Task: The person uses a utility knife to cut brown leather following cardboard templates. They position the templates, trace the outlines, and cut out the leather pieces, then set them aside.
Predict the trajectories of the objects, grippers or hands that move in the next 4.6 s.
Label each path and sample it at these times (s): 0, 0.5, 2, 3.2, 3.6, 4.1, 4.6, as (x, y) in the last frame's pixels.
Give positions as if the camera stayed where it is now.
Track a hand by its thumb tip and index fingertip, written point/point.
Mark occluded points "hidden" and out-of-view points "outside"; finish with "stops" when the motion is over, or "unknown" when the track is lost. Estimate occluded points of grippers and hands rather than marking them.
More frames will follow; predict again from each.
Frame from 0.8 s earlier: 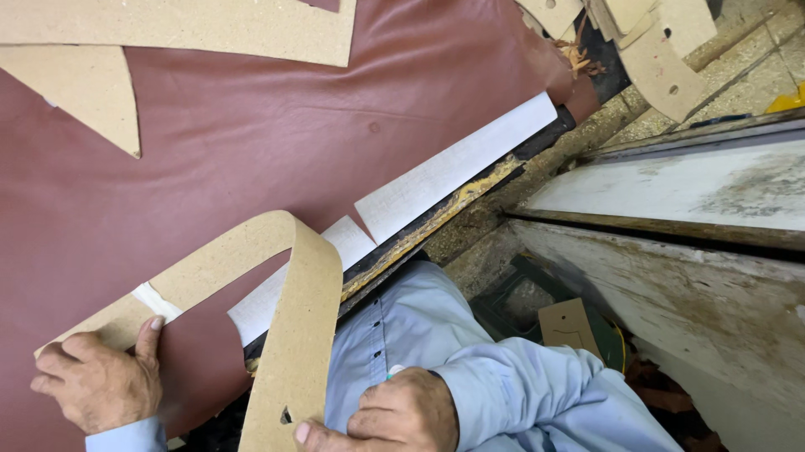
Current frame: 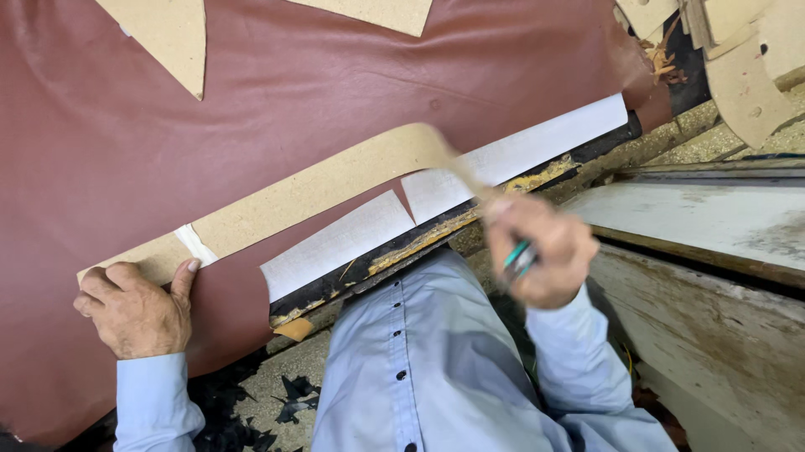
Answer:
long cardboard strip template: (321, 186) (320, 184) (306, 192) (307, 198) (316, 184) stops
teal utility knife: (518, 256) (556, 117) (566, 131) hidden (565, 199) (564, 129) (570, 130)
left hand: (198, 270)/(125, 283) (201, 270)/(138, 281) (196, 269)/(136, 271) (190, 262)/(112, 274) (193, 263)/(113, 271) (195, 269)/(126, 275) (197, 268)/(131, 265)
right hand: (485, 221)/(499, 210) (536, 113)/(554, 93) (547, 122)/(559, 107) outside/(342, 434) (535, 166)/(550, 171) (544, 125)/(557, 108) (545, 123)/(556, 111)

